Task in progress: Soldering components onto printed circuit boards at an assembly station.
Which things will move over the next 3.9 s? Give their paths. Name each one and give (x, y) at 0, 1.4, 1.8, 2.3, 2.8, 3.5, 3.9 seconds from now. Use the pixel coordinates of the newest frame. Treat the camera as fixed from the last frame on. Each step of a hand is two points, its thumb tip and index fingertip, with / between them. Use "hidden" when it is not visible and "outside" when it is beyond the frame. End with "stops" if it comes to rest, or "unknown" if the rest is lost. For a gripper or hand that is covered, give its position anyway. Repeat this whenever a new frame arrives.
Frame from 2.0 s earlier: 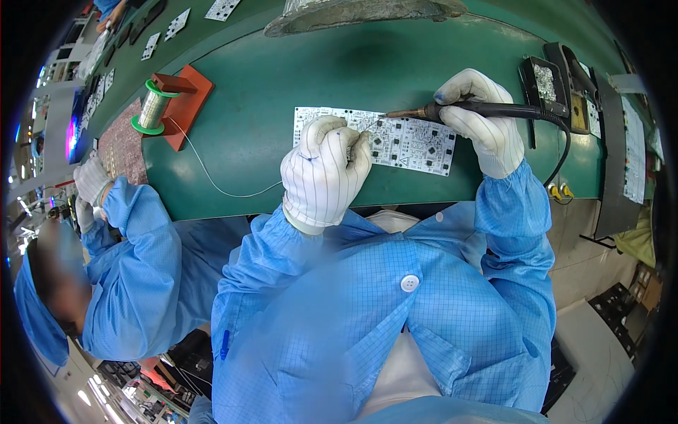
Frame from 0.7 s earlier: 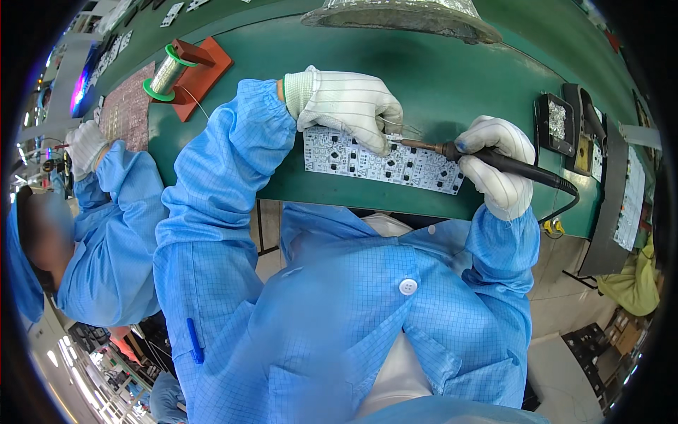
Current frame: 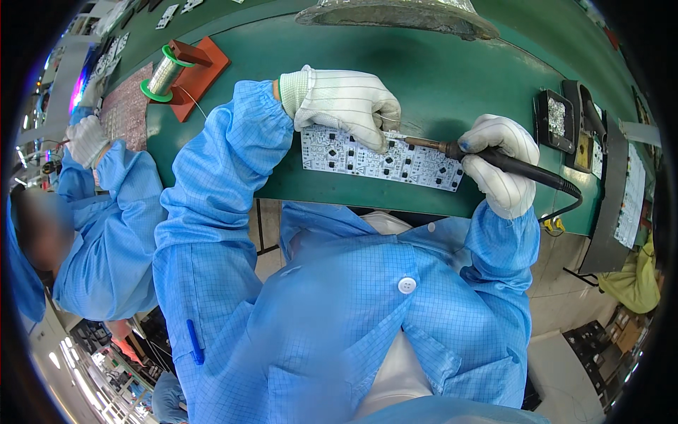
black soldering iron: (489, 157) (622, 184) (604, 145) (604, 134) stops
strand of solder wire: (195, 103) (190, 177) (188, 181) (212, 167) (224, 125) (215, 136) (233, 158)
small white circuit board: (436, 170) (436, 170) (436, 170) (472, 179) (476, 194) (468, 175) (447, 160)
small white circuit board: (380, 160) (380, 160) (380, 160) (405, 161) (390, 166) (392, 156) (416, 172)
small white circuit board: (327, 151) (327, 151) (327, 151) (333, 144) (287, 140) (293, 145) (396, 231)
left hand: (378, 150)/(380, 131) (295, 154)/(293, 152) (299, 149)/(283, 152) (323, 149)/(305, 146) (368, 174)/(377, 141) (360, 182)/(377, 153) (386, 186)/(400, 155)
right hand: (467, 165)/(471, 146) (630, 181)/(626, 174) (597, 157)/(601, 147) (475, 176)/(487, 156) (495, 199)/(482, 149) (458, 168)/(442, 160) (439, 156)/(451, 151)

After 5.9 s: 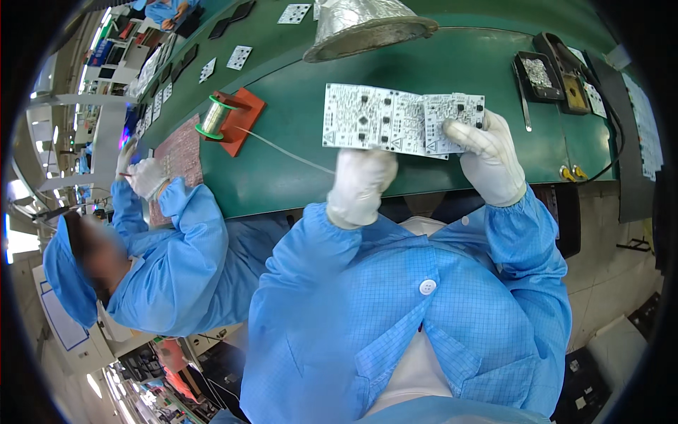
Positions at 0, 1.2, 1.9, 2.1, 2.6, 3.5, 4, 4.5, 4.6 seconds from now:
small white circuit board: (454, 123) (429, 161) (504, 95) (512, 95) (525, 116) (526, 142) (527, 139) (526, 171) (522, 141)
small white circuit board: (415, 124) (421, 69) (430, 78) (444, 92) (451, 109) (465, 153) (461, 157) (464, 165) (462, 169)
small white circuit board: (357, 116) (394, 121) (387, 128) (390, 135) (389, 144) (400, 166) (399, 169) (400, 175) (399, 178)
left hand: (382, 140)/(392, 121) (383, 146)/(377, 107) (360, 112)/(374, 119) (365, 119)/(376, 128) (361, 132)/(373, 135) (374, 142)/(385, 149) (382, 144)/(388, 151) stops
right hand: (448, 130)/(438, 120) (437, 155)/(429, 136) (506, 110)/(499, 93) (508, 111)/(510, 90) (529, 112)/(517, 97) (529, 154)/(517, 129) (530, 139)/(519, 121) (528, 172)/(520, 137) (525, 151)/(518, 127)

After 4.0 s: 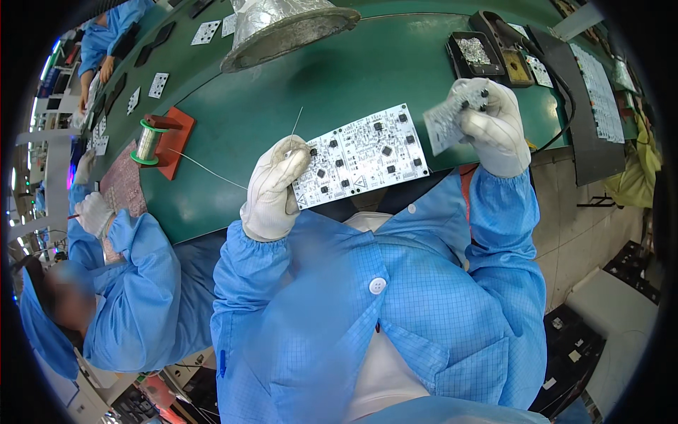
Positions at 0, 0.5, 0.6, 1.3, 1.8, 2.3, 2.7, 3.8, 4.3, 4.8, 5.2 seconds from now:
strand of solder wire: (214, 173) (217, 176) (217, 179) (213, 175) (204, 185) (210, 186) (194, 178) (196, 188) (191, 191) (207, 185) (196, 188)
small white circuit board: (454, 117) (464, 164) (453, 128) (426, 88) (365, 136) (362, 149) (362, 124) (371, 119) (309, 13) stops
small white circuit board: (388, 146) (391, 154) (390, 159) (385, 178) (350, 158) (361, 182) (340, 122) (328, 132) (326, 137) (337, 133) (328, 133)
small white circuit board: (323, 171) (325, 176) (325, 180) (319, 189) (295, 180) (313, 189) (283, 159) (282, 166) (282, 168) (274, 142) (284, 152)
left hand: (301, 148)/(310, 154) (302, 149)/(314, 156) (302, 150)/(314, 157) (300, 170)/(310, 172) (280, 165)/(289, 169) (316, 188)/(315, 170) (258, 143)/(269, 139) (263, 168)/(271, 155) (268, 166)/(273, 154) (305, 187)/(296, 148) (290, 162)/(278, 146)
right hand: (460, 116)/(447, 98) (461, 151)/(448, 116) (456, 129)/(446, 105) (440, 81)/(434, 76) (410, 97)/(405, 89) (424, 109)/(418, 90) (406, 90)/(408, 80) (410, 95)/(407, 82) (382, 62)/(374, 70) (339, 125)/(336, 129) (328, 149)/(332, 137)

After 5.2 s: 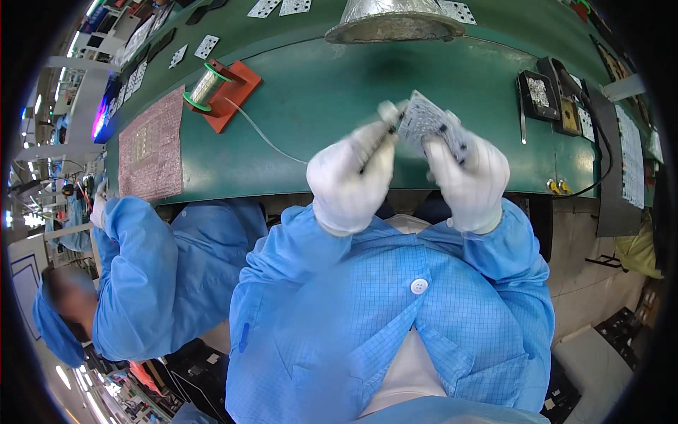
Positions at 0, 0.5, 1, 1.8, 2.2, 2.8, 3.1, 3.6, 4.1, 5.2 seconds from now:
strand of solder wire: (268, 142) (267, 133) (276, 138) (281, 132) (288, 135) (288, 136) (289, 139) (264, 155) (265, 151) (290, 135)
small white circuit board: (432, 127) (439, 124) (467, 109) (439, 164) (459, 149) (474, 150) (501, 108) (444, 174) (503, 106) (512, 105)
small white circuit board: (383, 132) (347, 117) (368, 116) (373, 116) (391, 138) (398, 150) (411, 157) (417, 143) (414, 149) (400, 139)
left hand: (382, 146)/(384, 123) (360, 163)/(368, 118) (385, 134)/(396, 135) (377, 136)/(397, 130) (386, 179)/(400, 161) (382, 193)/(409, 178) (392, 192)/(415, 174) (400, 157)/(392, 153) (402, 159)/(398, 145) (395, 145)/(397, 156)
right hand: (431, 142)/(433, 133) (440, 130)/(437, 128) (467, 117)/(460, 111) (450, 162)/(452, 140) (471, 143)/(477, 121) (491, 137)/(496, 117) (507, 112)/(513, 102) (471, 161)/(467, 137) (497, 121)/(501, 112) (518, 116)/(521, 108)

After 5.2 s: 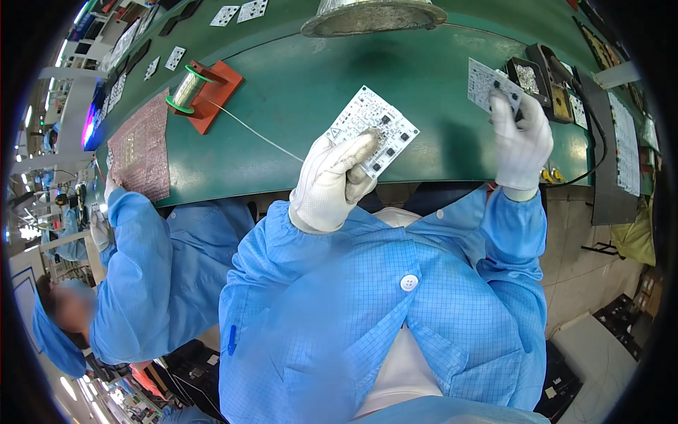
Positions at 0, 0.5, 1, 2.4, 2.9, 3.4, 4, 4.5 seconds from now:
strand of solder wire: (261, 136) (262, 138) (268, 138) (263, 134) (261, 128) (249, 148) (259, 137) (211, 174)
small white circuit board: (494, 89) (467, 145) (473, 115) (433, 129) (435, 133) (467, 131) (436, 129) (502, 103)
small white circuit board: (372, 130) (376, 132) (392, 144) (366, 117) (359, 117) (363, 108) (390, 119) (303, 105)
left hand: (367, 138)/(370, 149) (362, 188)/(375, 151) (386, 187)/(399, 167) (360, 124)/(366, 135) (369, 136)/(369, 129) (368, 136)/(379, 124) (399, 131)/(398, 124) (318, 126)/(322, 115)
right hand: (500, 100)/(504, 91) (483, 134)/(472, 122) (482, 111)/(473, 107) (469, 128)/(433, 113) (440, 145)/(443, 124) (477, 140)/(471, 123) (452, 140)/(445, 120) (518, 101)/(509, 87)

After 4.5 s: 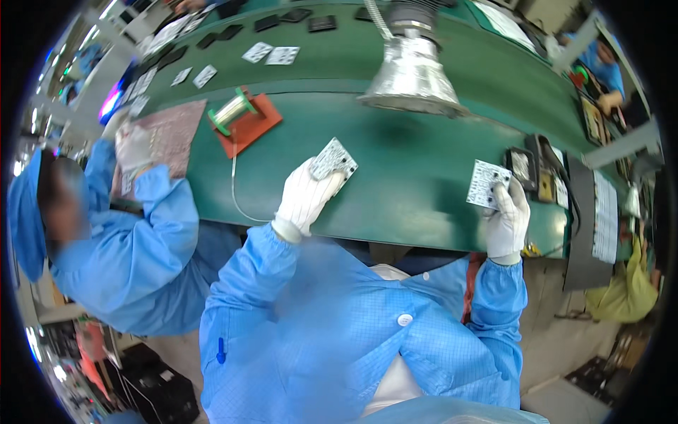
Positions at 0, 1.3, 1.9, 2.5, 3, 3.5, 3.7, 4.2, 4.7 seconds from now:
strand of solder wire: (234, 199) hidden (251, 140) stops
small white circuit board: (488, 184) (466, 167) (448, 163) (447, 166) stops
small white circuit board: (334, 163) (335, 52) (323, 53) stops
left hand: (337, 182)/(342, 174) (341, 49)/(337, 54) (366, 75)/(365, 72) (370, 78)/(369, 70) (364, 67)/(361, 63) (355, 56)/(346, 49) (361, 54)/(347, 49) (348, 97)/(348, 89) (357, 106)/(356, 103)
right hand: (501, 184)/(496, 171) (470, 164)/(479, 159) (450, 171)/(458, 166) (451, 162)/(456, 162) (452, 162)/(456, 163) (452, 171)/(451, 162) (448, 169)/(453, 163) (448, 162)/(452, 160) (454, 160)/(455, 163)

